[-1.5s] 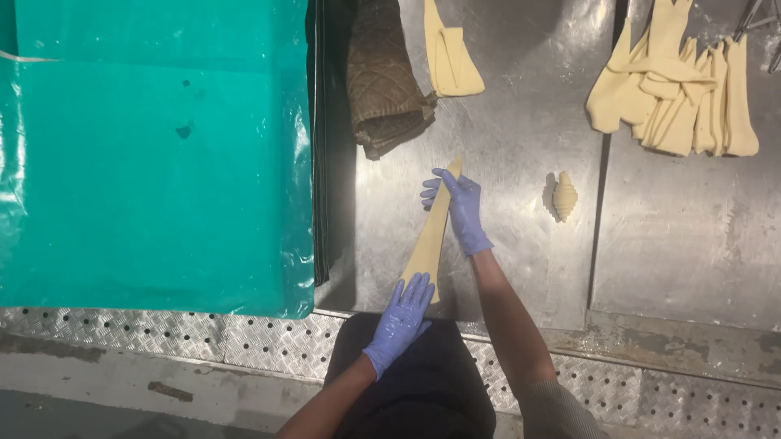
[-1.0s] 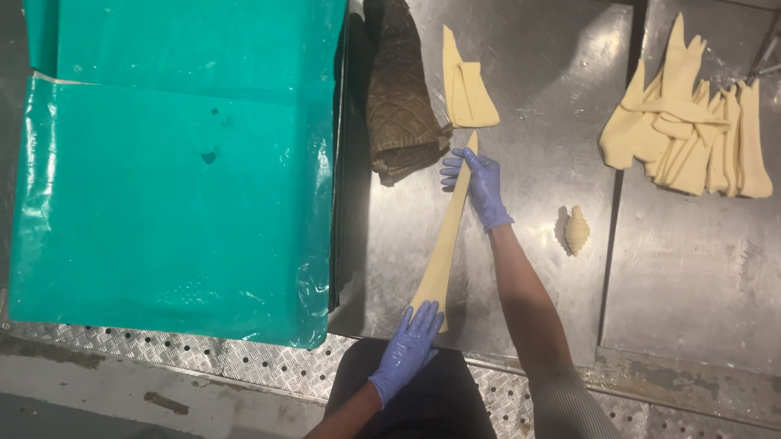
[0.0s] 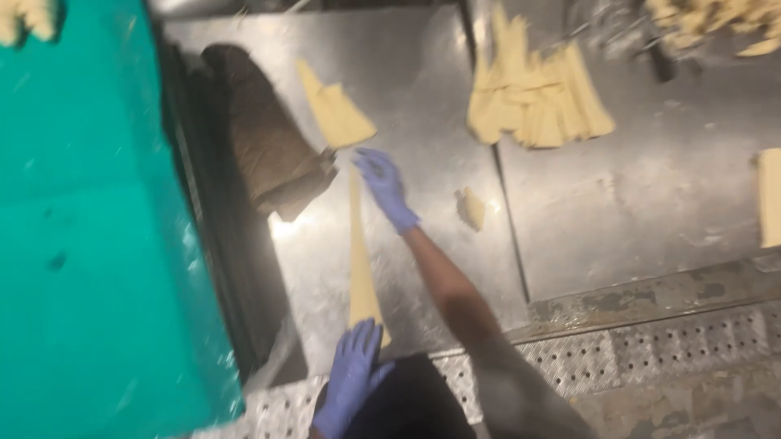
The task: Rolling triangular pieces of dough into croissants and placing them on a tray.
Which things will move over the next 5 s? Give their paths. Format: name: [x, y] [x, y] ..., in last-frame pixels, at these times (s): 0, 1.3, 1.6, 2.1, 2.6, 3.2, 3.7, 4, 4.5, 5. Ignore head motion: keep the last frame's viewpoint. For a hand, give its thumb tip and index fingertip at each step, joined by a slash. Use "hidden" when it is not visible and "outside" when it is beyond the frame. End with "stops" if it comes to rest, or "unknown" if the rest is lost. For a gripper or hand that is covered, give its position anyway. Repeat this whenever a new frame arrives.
dough triangle rolled into a croissant: [361, 268] [379, 276] stops
left hand: [389, 365]/[374, 325] [377, 340]/[374, 335] [379, 337]/[378, 319] [372, 351]/[374, 339] [390, 351]/[381, 340] [391, 345]/[380, 337] [389, 351]/[380, 342] [384, 343]/[377, 338] [380, 343]/[378, 331] [382, 339]/[380, 327]
right hand: [358, 161]/[355, 154] [402, 334]/[401, 325] [398, 329]/[398, 318] [412, 344]/[408, 332] [401, 349]/[404, 331] [396, 340]/[404, 325] [402, 341]/[399, 335] [400, 343]/[398, 333] [400, 339]/[397, 329] [396, 335]/[393, 324]

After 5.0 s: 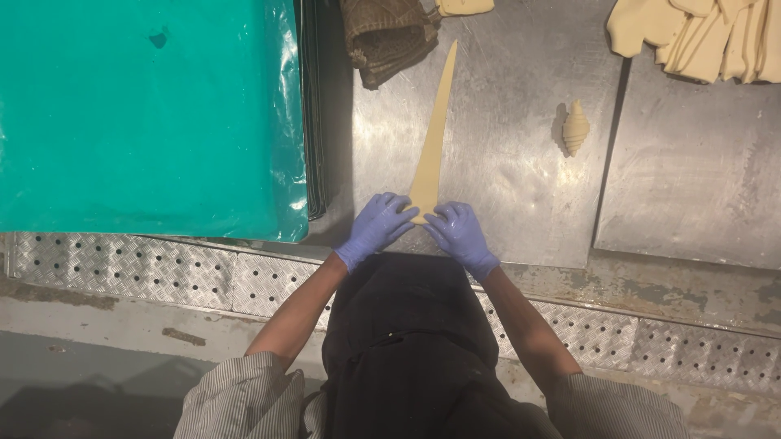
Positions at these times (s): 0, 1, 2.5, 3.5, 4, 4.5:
dough triangle rolled into a croissant: [430, 166] [434, 168] [436, 197] [466, 207] stops
left hand: [411, 225]/[413, 213] [418, 221]/[417, 211] [423, 193]/[434, 183] [453, 212]/[464, 195] [457, 221]/[469, 196] [454, 215]/[467, 189]
right hand: [426, 228]/[427, 216] [426, 222]/[429, 207] [442, 208]/[436, 156] [474, 222]/[468, 158] [472, 225]/[467, 153] [480, 221]/[480, 153]

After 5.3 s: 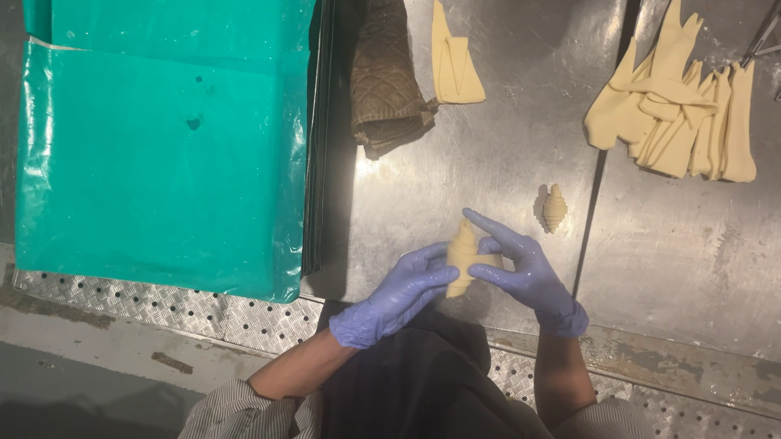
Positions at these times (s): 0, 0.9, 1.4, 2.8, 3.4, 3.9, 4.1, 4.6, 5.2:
dough triangle rolled into a croissant: [461, 259] [464, 259] [465, 258] [463, 256] [464, 256] [466, 254] [463, 253] [458, 255] [417, 166]
left hand: [453, 267]/[466, 245] [452, 267]/[464, 245] [455, 268]/[467, 242] [456, 267]/[465, 238] [463, 269]/[471, 240] [464, 269]/[472, 240] [464, 271]/[470, 240] [448, 274]/[456, 238] [411, 178]/[411, 148]
right hand: [469, 274]/[469, 211] [478, 274]/[480, 213] [477, 274]/[484, 212] [481, 269]/[490, 210] [482, 268]/[491, 211] [483, 268]/[491, 213] [482, 267]/[489, 214] [479, 255]/[462, 201] [448, 173]/[437, 139]

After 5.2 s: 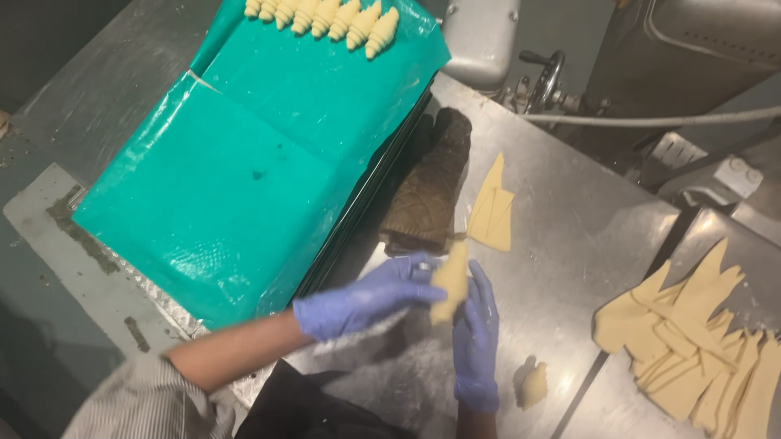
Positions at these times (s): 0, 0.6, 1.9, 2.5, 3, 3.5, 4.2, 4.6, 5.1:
dough triangle rolled into a croissant: [450, 282] [417, 46] [428, 61] [428, 61] [428, 61] [428, 61] hidden hidden hidden
pale dough triangle: [494, 218] [494, 218] [492, 230] [460, 296] [394, 382] [414, 421] [416, 363] [415, 366] [419, 361]
left hand: [441, 288]/[450, 263] [412, 62]/[405, 44] unknown
right hand: [470, 297]/[472, 263] [522, 325]/[521, 309] [493, 212]/[497, 210] [449, 290]/[454, 299] [446, 351]/[424, 377] [436, 370]/[418, 369] [440, 336]/[431, 328] [448, 341]/[438, 332] [438, 337]/[432, 329]

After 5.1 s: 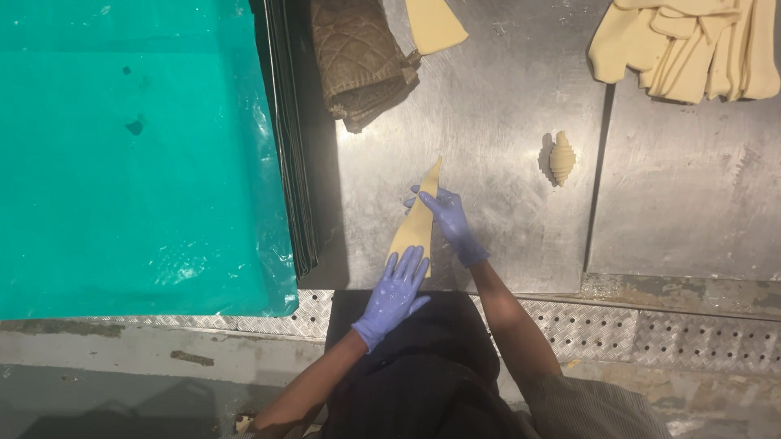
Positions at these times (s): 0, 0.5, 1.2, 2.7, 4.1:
pale dough triangle: [416, 229] [423, 220] [429, 184] [426, 203] [427, 199]
left hand: [427, 299]/[423, 261] [428, 298]/[428, 256] [428, 296]/[430, 254] [394, 265]/[400, 259] [412, 269]/[408, 259]
right hand: [422, 195]/[413, 191] [432, 156]/[422, 159] [449, 58]/[438, 68] [440, 271]/[438, 262] [420, 272]/[433, 265]

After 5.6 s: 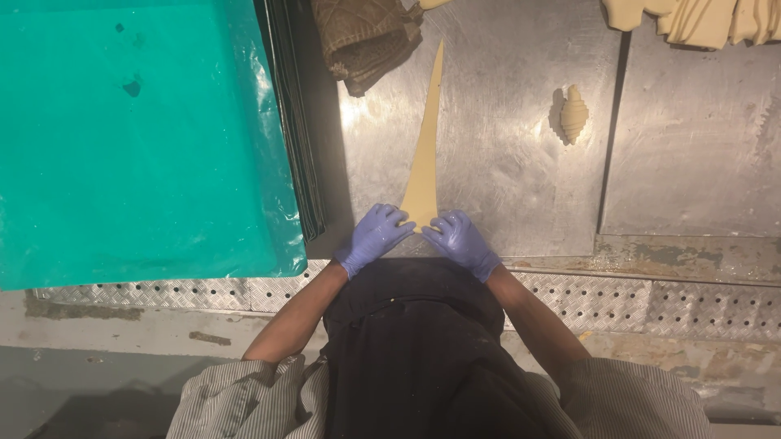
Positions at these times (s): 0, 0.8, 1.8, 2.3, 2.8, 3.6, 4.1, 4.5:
pale dough triangle: [423, 168] [423, 166] [420, 161] [420, 164] [419, 164] [458, 206] [477, 211] [481, 214]
left hand: [410, 235]/[411, 227] [409, 228]/[406, 221] [411, 223]/[410, 212] [413, 221]/[413, 206] [414, 214]/[414, 194] [441, 202]/[453, 189] [467, 226]/[476, 198] [475, 228]/[485, 198]
right hand: [427, 239]/[424, 229] [430, 232]/[429, 220] [422, 223]/[421, 209] [421, 219]/[421, 204] [420, 213]/[421, 196] [464, 213]/[456, 155] [485, 227]/[476, 155] [490, 231]/[484, 156]

